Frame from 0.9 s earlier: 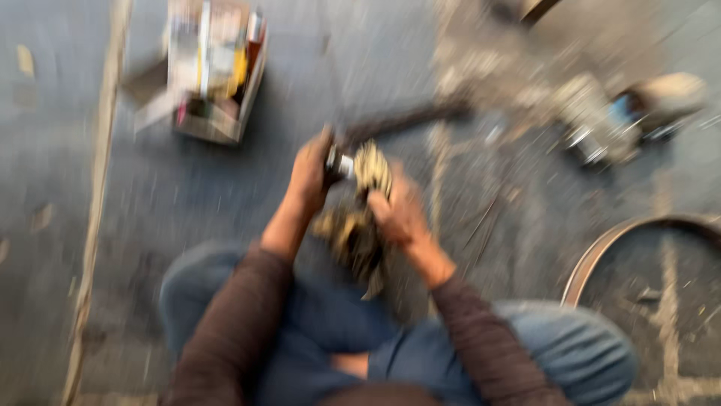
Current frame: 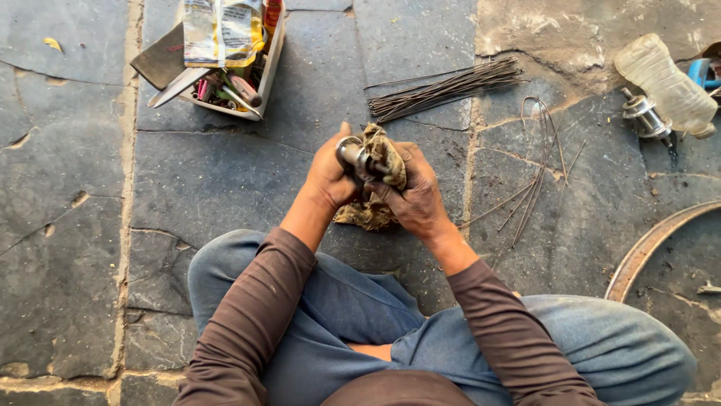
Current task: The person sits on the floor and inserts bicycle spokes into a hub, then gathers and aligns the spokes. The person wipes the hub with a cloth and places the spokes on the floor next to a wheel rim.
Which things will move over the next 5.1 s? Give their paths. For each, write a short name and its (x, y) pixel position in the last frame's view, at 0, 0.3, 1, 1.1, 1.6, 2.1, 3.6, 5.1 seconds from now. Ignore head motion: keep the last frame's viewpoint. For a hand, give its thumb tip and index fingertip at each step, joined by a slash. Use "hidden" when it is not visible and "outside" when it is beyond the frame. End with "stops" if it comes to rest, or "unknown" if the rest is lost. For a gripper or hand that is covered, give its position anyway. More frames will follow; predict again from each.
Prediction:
silver bicycle hub: (358, 158) (382, 157) (367, 155) (367, 152) (392, 143) (385, 136) (358, 121) (355, 151)
dirty tan cloth rag: (377, 180) (396, 170) (402, 170) (392, 169) (399, 181) (369, 185) (387, 181) (359, 194)
left hand: (345, 122)/(369, 132) (377, 133)/(399, 143) (365, 119)/(372, 137) (361, 121)/(378, 138) (390, 140)/(385, 161) (360, 123)/(381, 140) (329, 107)/(355, 117) (337, 109)/(357, 130)
right hand: (368, 185)/(379, 149) (378, 174)/(400, 161) (399, 159)/(404, 138) (383, 175)/(395, 145) (405, 151)/(416, 146) (379, 170)/(375, 142) (407, 154)/(398, 138) (382, 185)/(367, 169)

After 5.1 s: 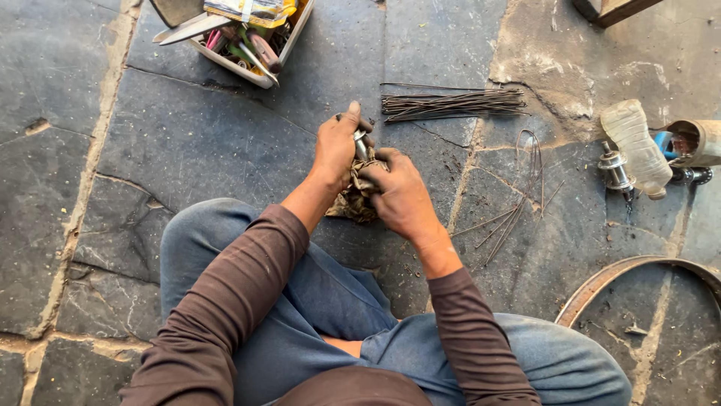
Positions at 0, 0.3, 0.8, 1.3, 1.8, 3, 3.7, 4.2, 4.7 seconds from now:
silver bicycle hub: (360, 147) (364, 150) (387, 163) (374, 155) (387, 170) (384, 180) (387, 177) (367, 155) (375, 167)
dirty tan cloth rag: (358, 189) (397, 166) (372, 210) (367, 197) (362, 205) (356, 209) (371, 199) (366, 200) (364, 206)
left hand: (353, 101)/(366, 126) (348, 97)/(365, 121) (385, 112)/(395, 132) (362, 98)/(381, 129) (371, 107)/(397, 132) (387, 147)/(412, 126) (382, 141)/(419, 121) (363, 118)/(386, 105) (369, 118)/(392, 107)
right hand: (382, 185)/(371, 167) (444, 147)/(423, 128) (405, 162)/(386, 155) (392, 162)/(392, 150) (407, 154)/(396, 143) (391, 159)/(390, 160) (423, 150)/(405, 142) (390, 188)/(393, 169) (396, 176)/(391, 164)

